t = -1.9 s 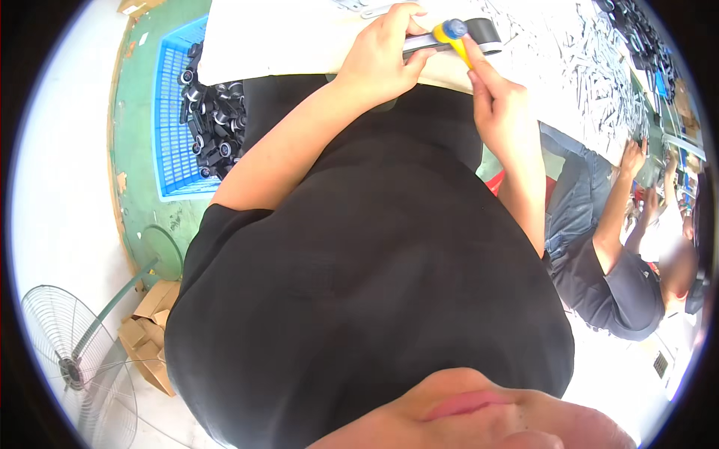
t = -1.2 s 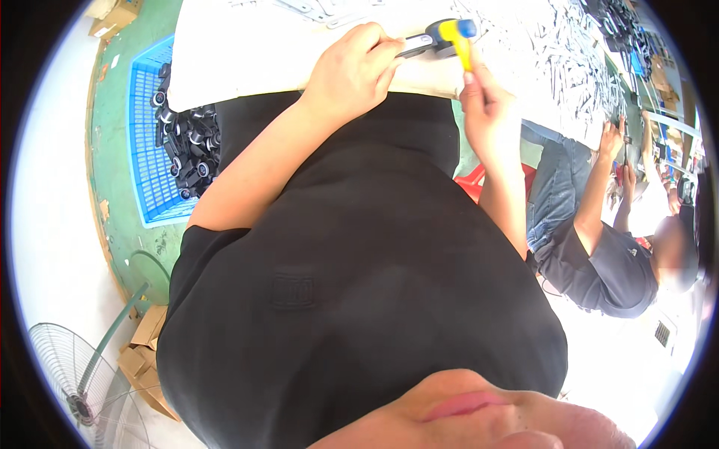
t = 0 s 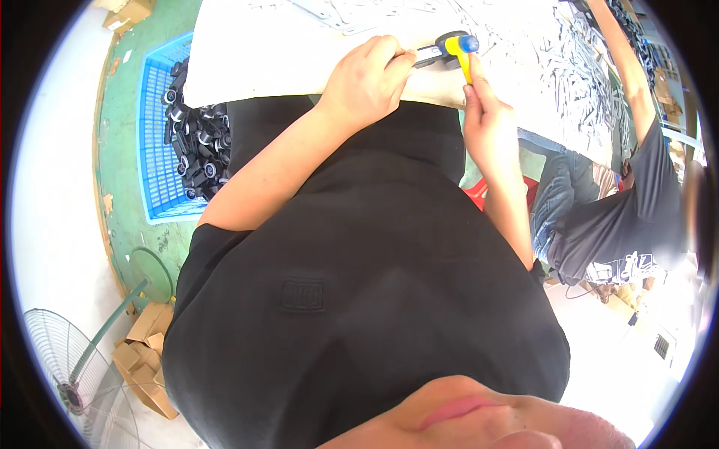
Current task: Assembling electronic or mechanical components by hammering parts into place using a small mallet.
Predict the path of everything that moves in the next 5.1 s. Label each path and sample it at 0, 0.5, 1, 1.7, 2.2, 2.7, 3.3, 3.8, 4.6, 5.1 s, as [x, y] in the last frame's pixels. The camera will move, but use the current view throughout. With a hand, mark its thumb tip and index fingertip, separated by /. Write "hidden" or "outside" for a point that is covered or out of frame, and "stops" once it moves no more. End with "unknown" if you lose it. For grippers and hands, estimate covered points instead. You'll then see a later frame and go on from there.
yellow and blue mallet: [466, 67] [479, 77] [488, 66] [483, 64] [530, 69] [427, 61] [532, 107] [508, 117] [474, 102] [477, 90]
black handheld fan body: [429, 54] [428, 49] [436, 50] [432, 48] [433, 51] [432, 49] [376, 59] [392, 87] [411, 88] [395, 85]
gray plastic cover strip: hidden hidden hidden hidden hidden hidden hidden [500, 108] [439, 84] [420, 80]
left hand: [403, 69]/[411, 60] [403, 54]/[412, 35] [421, 59]/[422, 51] [420, 57]/[418, 49] [413, 53]/[417, 26] [410, 61]/[399, 30] [368, 64]/[339, 9] [425, 101]/[445, 77] [429, 98]/[438, 77] [405, 95]/[407, 72]
right hand: [466, 86]/[466, 70] [481, 106]/[479, 67] [487, 95]/[492, 61] [486, 97]/[488, 65] [518, 93]/[534, 56] [446, 88]/[436, 50] [504, 102]/[504, 101] [499, 116]/[503, 121] [444, 85]/[443, 101] [454, 82]/[450, 85]

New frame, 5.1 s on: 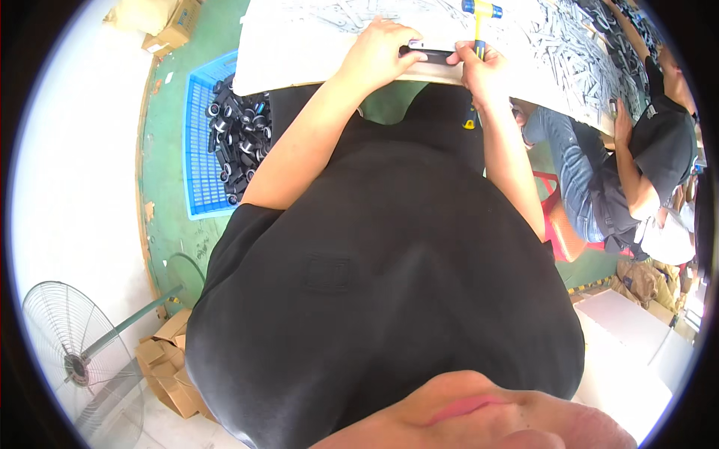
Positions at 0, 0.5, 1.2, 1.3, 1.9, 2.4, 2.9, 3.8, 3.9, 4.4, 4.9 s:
yellow and blue mallet: [479, 47] [484, 48] [469, 45] [469, 47] [474, 46] [502, 61] [509, 51] [483, 9] [448, 25] [438, 24] [485, 9]
black handheld fan body: [413, 53] [421, 55] [428, 49] [430, 50] [421, 43] [419, 40] [420, 38] [414, 18] [408, 19] [406, 21] [412, 21]
gray plastic cover strip: [431, 46] [438, 47] [439, 45] [439, 46] [452, 45] [454, 42] [460, 50] [409, 16] [405, 17] stops
left hand: [422, 57]/[418, 40] [426, 56]/[421, 44] [427, 49]/[421, 41] [426, 52]/[425, 37] [445, 52]/[441, 43] [441, 48]/[440, 42] [447, 50]/[446, 47] [401, 29]/[401, 19] stops
right hand: [459, 44]/[457, 48] [463, 42]/[464, 50] [453, 46]/[460, 57] [452, 48]/[458, 54] [462, 46]/[461, 44] [507, 79]/[506, 56] [507, 65]/[512, 41] [474, 22]/outside [460, 38]/[457, 19] [457, 35]/[453, 10] [468, 27]/[472, 4]

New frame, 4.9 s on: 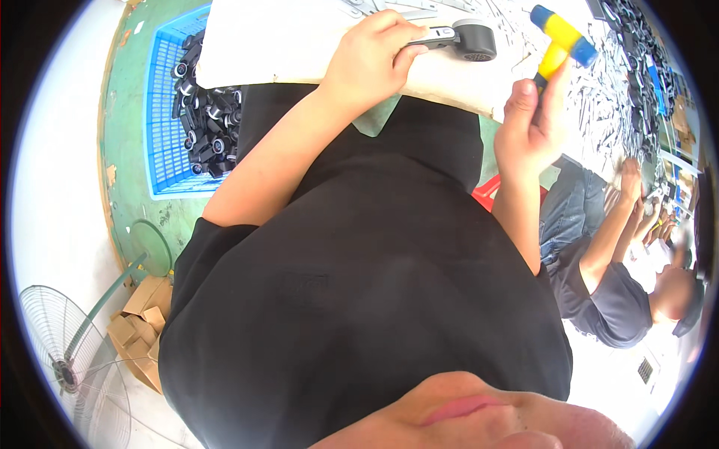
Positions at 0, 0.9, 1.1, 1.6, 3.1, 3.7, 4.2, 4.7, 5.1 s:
yellow and blue mallet: [548, 67] [421, 52] [420, 51] [517, 74] [531, 88] [522, 95] [468, 88] [538, 91] [529, 92]
black handheld fan body: hidden hidden hidden hidden outside hidden [428, 52] [481, 57] [463, 82]
left hand: [418, 51]/[420, 35] [416, 51]/[393, 9] [418, 50]/[391, 5] [421, 52]/[402, 28] outside outside [452, 76]/[455, 61] [466, 102]/[485, 63] [435, 104]/[465, 65]
right hand: [514, 79]/[534, 51] [444, 83]/[436, 41] [434, 84]/[419, 44] [493, 87]/[514, 57] [522, 93]/[542, 70] [500, 83]/[496, 75] [454, 102]/[476, 68] [504, 87]/[508, 71] [499, 94]/[495, 78]

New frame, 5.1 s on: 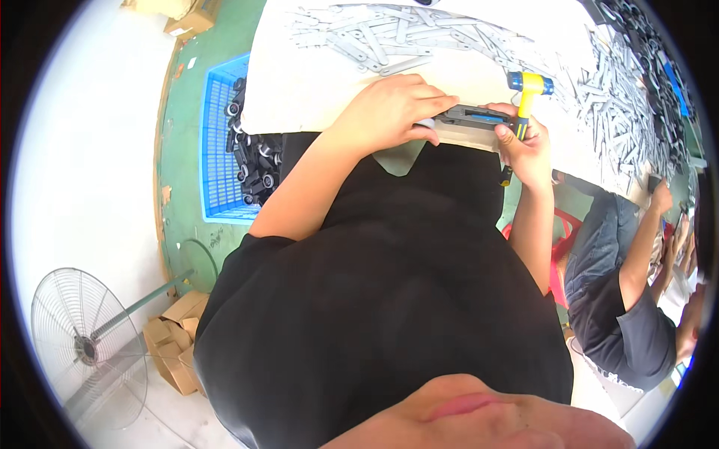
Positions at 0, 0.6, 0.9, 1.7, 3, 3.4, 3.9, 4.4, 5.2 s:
yellow and blue mallet: [522, 117] [534, 118] [537, 121] [548, 117] [541, 123] [541, 121] stops
small heap of gray plastic strips: [365, 34] [365, 34] [365, 34] [365, 34] [371, 44] [361, 46] [365, 45] [357, 42] [346, 36]
left hand: [434, 140]/[455, 101] [279, 47]/[270, 21] [297, 56]/[299, 41] [296, 47]/[290, 34] [348, 72]/[342, 42] [348, 77]/[348, 54] [360, 57]/[366, 36] [349, 72]/[356, 57] [364, 51]/[373, 32]
right hand: [494, 124]/[489, 109] [512, 123]/[504, 101] [518, 122]/[510, 104] [533, 112]/[523, 98] [525, 117]/[518, 103] [525, 117]/[518, 102] [525, 117]/[517, 104] [522, 119]/[515, 106] [518, 119]/[511, 105]

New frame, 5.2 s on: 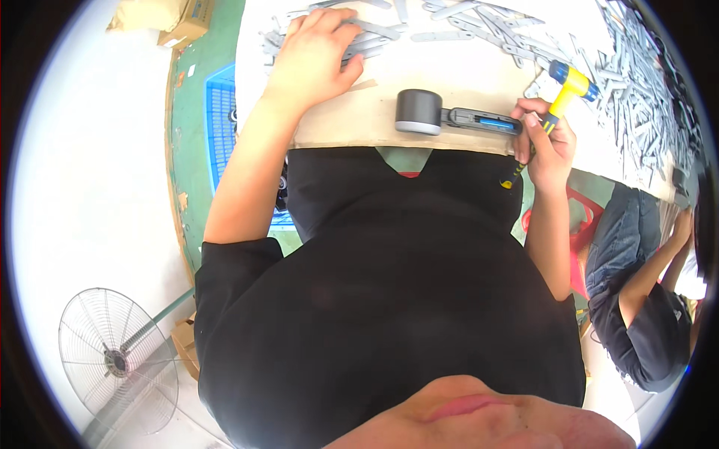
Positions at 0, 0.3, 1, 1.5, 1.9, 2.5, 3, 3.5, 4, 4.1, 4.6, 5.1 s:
yellow and blue mallet: [553, 116] [550, 116] [576, 143] [605, 177] [574, 112] [570, 107] [586, 121] [564, 109] [596, 183] [595, 191] [630, 196] [693, 206]
gray plastic cover strip: hidden hidden hidden hidden hidden hidden [570, 96] [553, 114] [582, 180] [580, 188] [623, 176] hidden
small heap of gray plastic strips: [331, 36] [327, 34] [338, 32] [334, 20] [355, 26] [350, 16] [350, 16] [393, 12] [428, 3] stops
left hand: [352, 53]/[359, 30] [432, 50]/[453, 18] [408, 28]/[431, 17] [469, 44]/[497, 40] [372, 52]/[394, 37] [532, 62]/[556, 64] [516, 54]/[537, 56] [443, 38]/[460, 27] [567, 81]/[593, 71] [560, 79]/[584, 70] [545, 71]/[562, 65] [554, 63]/[564, 60]
right hand: [531, 117]/[523, 101] [529, 115]/[520, 101] [586, 147]/[573, 115] [594, 157]/[600, 157] [569, 129]/[572, 111] [564, 121]/[572, 104] [574, 120]/[583, 103] [558, 121]/[563, 117] [580, 186]/[586, 184] [578, 193]/[582, 193] [629, 176]/[629, 170] unknown

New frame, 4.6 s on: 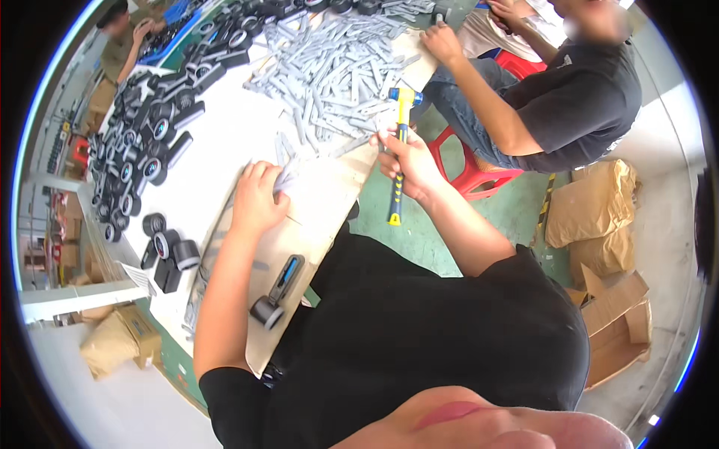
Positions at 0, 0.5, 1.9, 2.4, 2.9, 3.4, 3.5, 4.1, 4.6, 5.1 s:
yellow and blue mallet: [402, 137] [415, 51] [304, 146] [305, 146] [306, 147] [304, 154] [304, 156] [333, 178] [323, 182] [289, 203]
black handheld fan body: [277, 292] [277, 292] [277, 292] [277, 292] [277, 292] [277, 292] [277, 292] [278, 249] [283, 238] [285, 238]
gray plastic cover strip: [381, 141] [400, 15] [276, 152] [280, 152] [280, 150] [279, 162] [276, 160] [298, 199] [296, 219] [289, 230]
small heap of gray plastic strips: [202, 290] [202, 290] [206, 281] [205, 285] [205, 285] [211, 289] [216, 297] stops
left hand: [280, 190]/[279, 171] [274, 181]/[274, 169] [257, 243]/[264, 215] [261, 228]/[269, 202] [244, 254]/[249, 232] [252, 302]/[233, 277] [268, 321]/[246, 296] [285, 273]/[270, 253] [295, 238]/[274, 222] [287, 245]/[278, 240]
right hand: [382, 135]/[378, 132] [403, 23]/[415, 11] [280, 152]/[278, 153] [284, 148]/[282, 150] [284, 148]/[282, 149] [283, 158]/[274, 164] [282, 164]/[271, 164] [315, 193]/[309, 195] [308, 205]/[308, 202] [295, 223]/[297, 213]

